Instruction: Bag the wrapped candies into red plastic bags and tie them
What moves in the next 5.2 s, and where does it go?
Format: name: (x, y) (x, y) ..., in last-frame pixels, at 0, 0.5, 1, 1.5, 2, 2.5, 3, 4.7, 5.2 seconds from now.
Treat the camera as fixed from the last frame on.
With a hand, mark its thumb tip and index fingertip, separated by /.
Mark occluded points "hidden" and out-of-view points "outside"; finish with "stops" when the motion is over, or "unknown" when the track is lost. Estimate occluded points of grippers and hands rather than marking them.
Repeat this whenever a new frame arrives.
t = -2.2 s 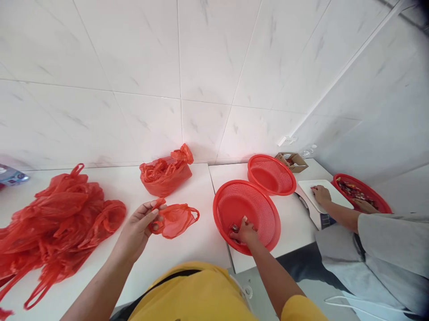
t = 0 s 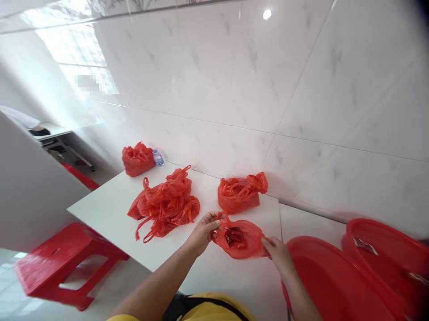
red plastic bag: (239, 239) (245, 250) (245, 248) (239, 264) (239, 270) (242, 267) (241, 265) hidden (186, 203)
left hand: (222, 223)/(221, 216) (218, 228)/(218, 221) (210, 218)/(217, 217) (232, 236)/(237, 235) (234, 248)/(238, 252) (233, 242)/(233, 246) (234, 246)/(234, 249) unknown
right hand: (264, 238)/(264, 246) (267, 230)/(272, 240) (279, 234)/(279, 241) (236, 238)/(237, 245) (244, 235)/(242, 249) (242, 249)/(241, 241) (245, 245)/(244, 246) unknown

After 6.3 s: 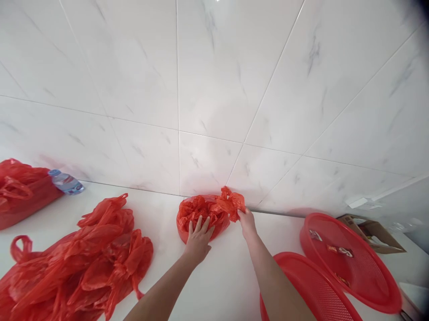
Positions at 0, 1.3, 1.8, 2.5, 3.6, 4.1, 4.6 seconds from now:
red plastic bag: (232, 203) (230, 287) (241, 313) outside outside outside (233, 301)
left hand: (208, 246)/(215, 227) (215, 304)/(207, 285) outside outside outside (187, 318)/outside outside
right hand: (237, 209)/(236, 205) (296, 300)/(294, 280) outside outside (253, 318)/(250, 317) outside/(252, 307) (272, 311)/(268, 317)

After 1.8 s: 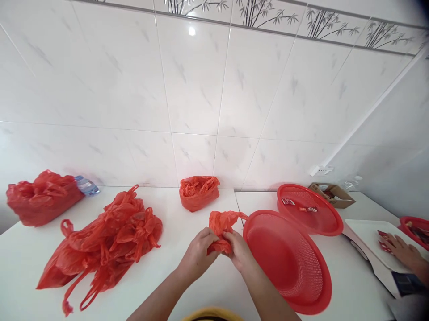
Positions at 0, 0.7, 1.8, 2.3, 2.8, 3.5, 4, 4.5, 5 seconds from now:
red plastic bag: (222, 232) (221, 260) (214, 258) (212, 249) (218, 231) (201, 252) (205, 250) (204, 251) (207, 257)
left hand: (214, 248)/(219, 248) (215, 249)/(218, 226) (195, 267)/(189, 262) (188, 231)/(185, 241) (185, 239)/(186, 240) (168, 238)/(163, 244) (172, 240)/(170, 245) (179, 236)/(180, 239) (197, 247)/(200, 245)
right hand: (223, 230)/(221, 232) (231, 227)/(230, 229) (230, 234)/(228, 235) (232, 240)/(229, 230) (239, 224)/(237, 229) unknown

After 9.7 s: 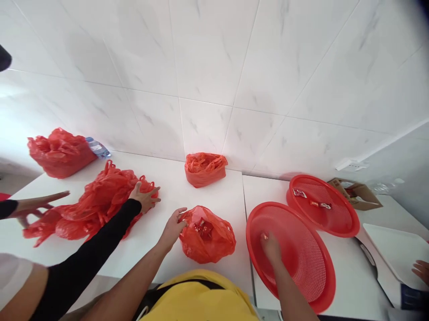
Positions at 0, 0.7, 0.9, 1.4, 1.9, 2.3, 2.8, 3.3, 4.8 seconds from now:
red plastic bag: (207, 236) (201, 239) (202, 239) (207, 221) (214, 234) (205, 257) (211, 256) (204, 255) (204, 249)
handful of wrapped candies: (203, 229) (203, 229) (203, 229) (192, 218) (199, 231) hidden hidden hidden hidden
left hand: (187, 224)/(188, 210) (184, 225)/(185, 210) (182, 221)/(184, 206) (165, 209)/(172, 199) (177, 220)/(193, 202) (194, 237)/(209, 225) (209, 248)/(213, 247) (198, 234)/(200, 235) (186, 246)/(195, 242)

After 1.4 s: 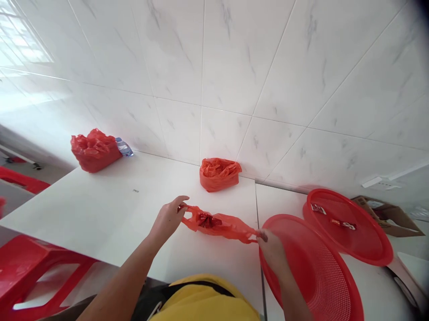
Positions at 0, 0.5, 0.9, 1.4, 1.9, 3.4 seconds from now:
red plastic bag: (220, 226) (228, 240) (219, 261) (223, 261) (216, 260) (214, 254)
handful of wrapped candies: (208, 220) (217, 234) hidden hidden hidden hidden
left hand: (184, 208)/(190, 200) (196, 220)/(212, 204) (212, 239)/(226, 229) (224, 253)/(227, 252) (212, 237)/(214, 238) (199, 248)/(206, 246)
right hand: (257, 234)/(257, 233) (258, 218)/(259, 224) (219, 241)/(215, 241) (224, 229)/(226, 248) (223, 239)/(219, 241) (237, 257)/(240, 245)

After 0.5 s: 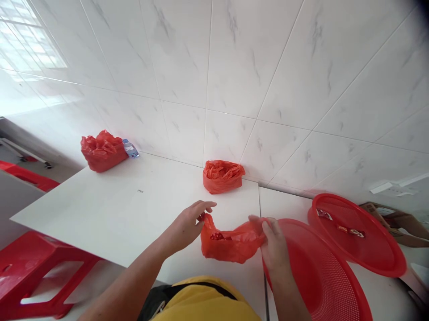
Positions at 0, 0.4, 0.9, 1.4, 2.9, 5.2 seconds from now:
red plastic bag: (231, 243) (222, 264) (226, 265) (218, 263) (216, 257) (140, 203)
left hand: (200, 221)/(215, 206) (215, 241)/(230, 232) (226, 256)/(230, 255) (215, 239)/(217, 241) (201, 250)/(209, 248) (235, 172)/(234, 172)
right hand: (262, 222)/(263, 228) (222, 243)/(217, 243) (227, 231)/(228, 251) (225, 242)/(222, 244) (240, 262)/(243, 249) (235, 207)/(245, 195)

